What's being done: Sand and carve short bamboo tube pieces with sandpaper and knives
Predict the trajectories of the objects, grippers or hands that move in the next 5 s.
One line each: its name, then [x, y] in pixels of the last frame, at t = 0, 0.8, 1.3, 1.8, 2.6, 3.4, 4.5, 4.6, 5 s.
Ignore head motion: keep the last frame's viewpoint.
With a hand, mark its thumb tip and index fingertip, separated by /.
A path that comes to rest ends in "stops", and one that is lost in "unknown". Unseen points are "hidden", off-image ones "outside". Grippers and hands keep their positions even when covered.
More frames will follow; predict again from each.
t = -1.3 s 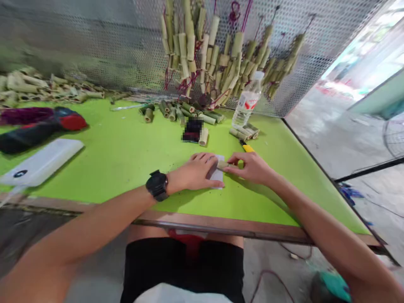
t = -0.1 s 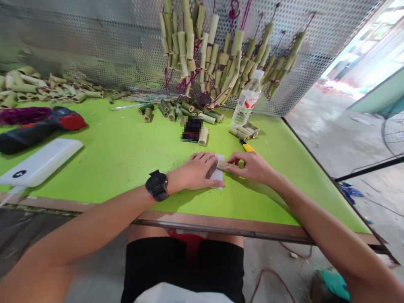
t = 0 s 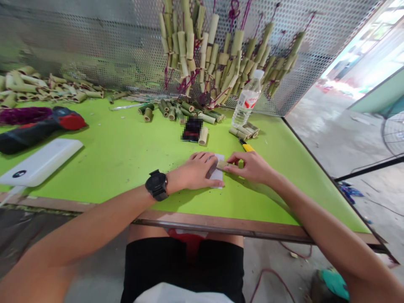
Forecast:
right hand: [223, 167]/[227, 166] [223, 168]/[227, 167] [223, 168]/[227, 167] [223, 168]/[227, 167] [226, 164]/[230, 162] [221, 173]/[222, 170] [223, 170]/[220, 166] stops

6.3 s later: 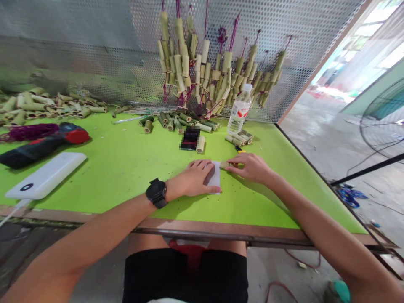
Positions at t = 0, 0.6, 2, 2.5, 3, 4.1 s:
short pale bamboo tube: [225, 166] [218, 173] [221, 169] [220, 169] [219, 172] [221, 168]
right hand: [224, 167]/[226, 166] [219, 175]/[218, 172] [221, 171]/[220, 168] [221, 172]/[221, 169] [219, 175]/[218, 171] [221, 169]/[222, 167]

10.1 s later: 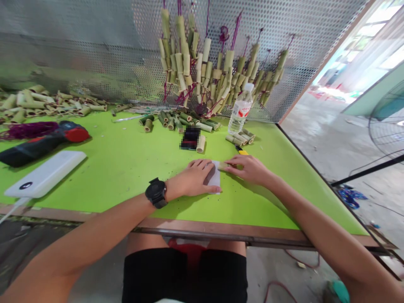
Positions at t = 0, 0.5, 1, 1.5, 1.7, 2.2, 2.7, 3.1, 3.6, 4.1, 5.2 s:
short pale bamboo tube: [223, 167] [222, 167] [218, 174] [223, 168] stops
right hand: [224, 167]/[222, 165] [223, 167]/[221, 166] [219, 177]/[214, 172] [222, 169]/[221, 167] stops

